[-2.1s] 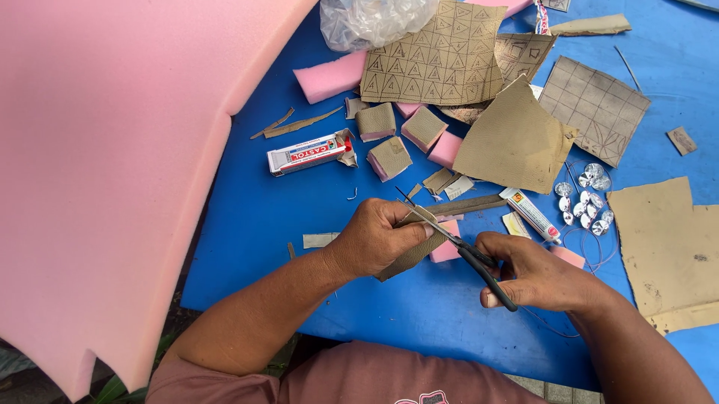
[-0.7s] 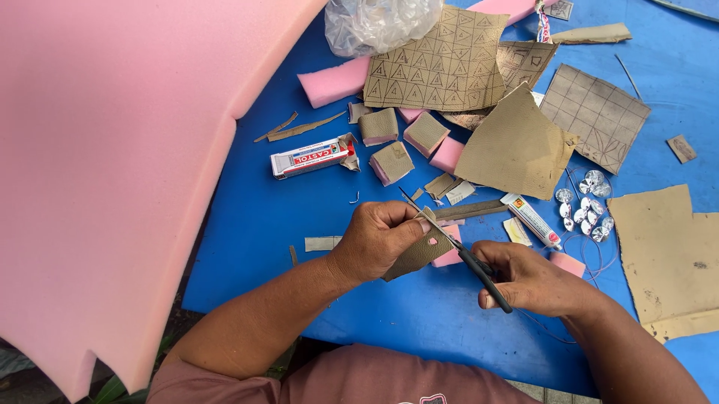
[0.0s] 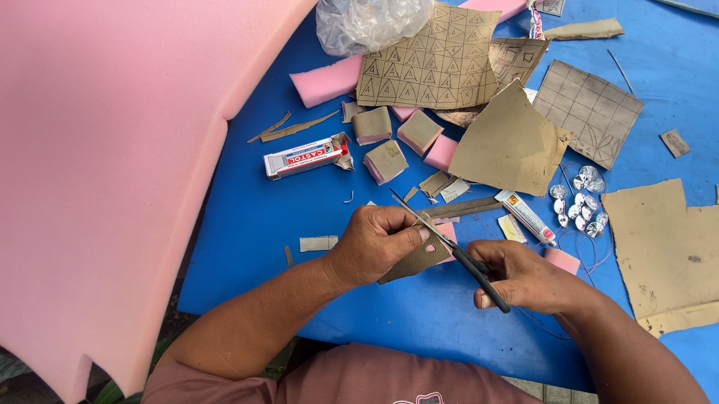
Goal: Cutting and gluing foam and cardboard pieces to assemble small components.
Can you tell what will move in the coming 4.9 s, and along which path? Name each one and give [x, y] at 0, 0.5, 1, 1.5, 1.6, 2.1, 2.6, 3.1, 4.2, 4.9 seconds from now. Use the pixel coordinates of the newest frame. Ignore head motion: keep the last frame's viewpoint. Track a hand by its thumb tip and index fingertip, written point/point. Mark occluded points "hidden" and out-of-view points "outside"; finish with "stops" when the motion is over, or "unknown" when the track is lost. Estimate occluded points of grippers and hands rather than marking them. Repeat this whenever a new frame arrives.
black-handled scissors: [456, 249] [455, 247] [456, 248] [482, 205] [486, 202] [482, 203] stops
small tan cardboard piece with a hole: [417, 254] [416, 251] [419, 255] [407, 250] [404, 246] [428, 231] [470, 270] [474, 280] [480, 271] [478, 257]
left hand: [427, 228]/[427, 241] [420, 218]/[419, 232] [422, 226]/[424, 238] [412, 215]/[426, 206] [408, 208]/[425, 193] [404, 200]/[412, 181] [409, 235]/[424, 207] [430, 254]/[432, 235] [442, 262]/[460, 221] [445, 258]/[453, 206]
right hand: [472, 299]/[482, 285] [469, 292]/[478, 281] [471, 294]/[478, 283] [479, 252]/[511, 246] [483, 246]/[513, 232] [509, 225]/[504, 225] [466, 248]/[470, 230] [467, 247]/[468, 237] [473, 254]/[473, 243] [463, 251]/[482, 226]

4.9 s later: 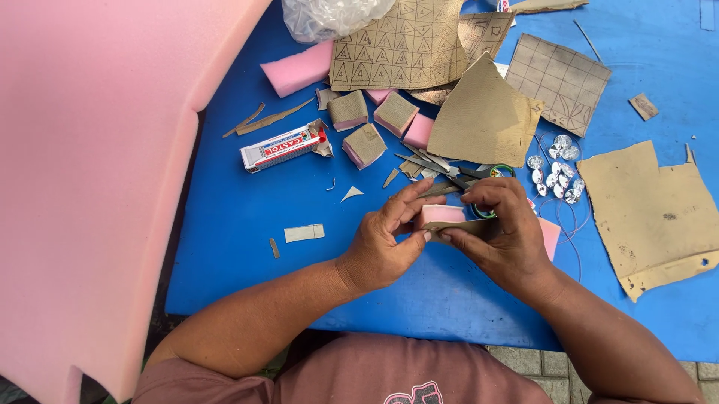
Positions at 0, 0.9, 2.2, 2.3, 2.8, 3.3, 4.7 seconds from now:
black-handled scissors: [462, 173] [462, 173] [462, 173] [462, 173] [462, 173] [462, 173] [507, 210]
small tan cardboard piece with a hole: [463, 229] [478, 213] [450, 238] [448, 238] [452, 241] [444, 228] [376, 148]
pink foam block with cardboard backing: [443, 215] [429, 209] [435, 215] [437, 222] [427, 217] hidden hidden
left hand: [431, 233]/[435, 181] [411, 204]/[411, 195] [422, 229]/[432, 198] [426, 232]/[439, 205] [434, 238]/[434, 222] [429, 217]/[420, 212] [362, 147]/[360, 137]
right hand: [448, 224]/[465, 197] [486, 193]/[489, 188] [451, 231]/[468, 201] [446, 238]/[460, 204] [449, 262]/[448, 208] [450, 235]/[441, 192] [540, 253]/[548, 248]

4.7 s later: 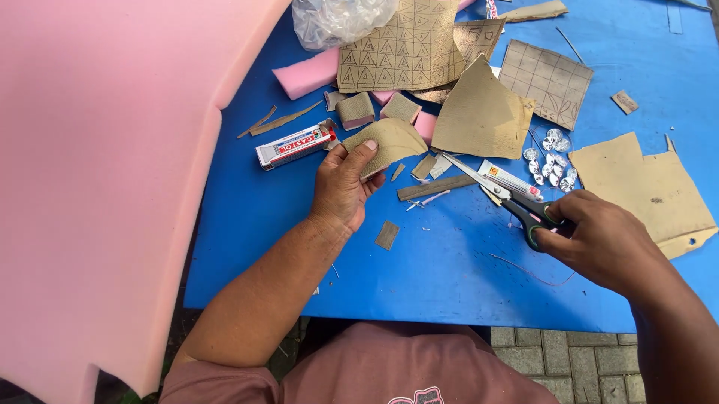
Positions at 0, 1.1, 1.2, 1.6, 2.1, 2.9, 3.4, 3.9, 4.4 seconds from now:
black-handled scissors: [508, 199] [432, 220] [433, 221] [431, 219] [431, 216] [430, 216] [430, 214] [434, 209] [435, 209]
small tan cardboard piece with a hole: [384, 144] [410, 168] [407, 168] [407, 168] [408, 168] [402, 181] [405, 185] [409, 189] [409, 190]
pink foam block with cardboard backing: hidden [389, 157] [389, 157] [389, 157] [392, 158] [391, 164] [395, 168] [399, 171] [400, 172]
left hand: [372, 143]/[368, 134] [406, 167]/[393, 158] [406, 169]/[394, 160] [403, 165]/[393, 161] [409, 170]/[396, 163] [406, 166]/[398, 165] [413, 170]/[406, 170] [417, 174]/[411, 174] [419, 175]/[416, 175]
right hand: [542, 236]/[548, 231] [428, 268]/[431, 257] [428, 270]/[431, 258] [424, 270]/[431, 268] [423, 267]/[431, 264] [426, 264]/[429, 265] [423, 262]/[427, 267] [428, 255]/[430, 261] [431, 251]/[433, 259]

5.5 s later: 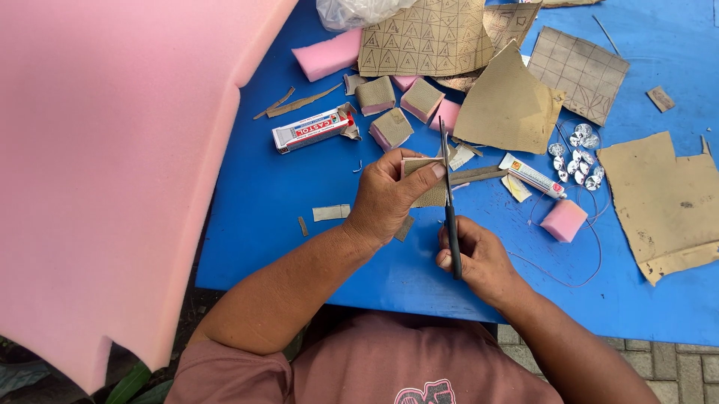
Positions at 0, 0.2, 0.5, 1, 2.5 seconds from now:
black-handled scissors: [449, 206] [448, 206] [450, 204] [451, 202] [468, 225]
small tan cardboard piece with a hole: [425, 183] [425, 182] [426, 184] [427, 184] [457, 203]
pink foam block with cardboard backing: [418, 163] [418, 163] [419, 164] [421, 164] [454, 187]
left hand: [440, 167]/[430, 167] [439, 168]/[430, 168] [441, 172]/[432, 169] [441, 173]/[433, 168] [444, 198]/[454, 170]
right hand: [434, 249]/[443, 248] [431, 251]/[443, 253] [438, 251]/[443, 254] [438, 250]/[443, 254] [489, 249]/[485, 239]

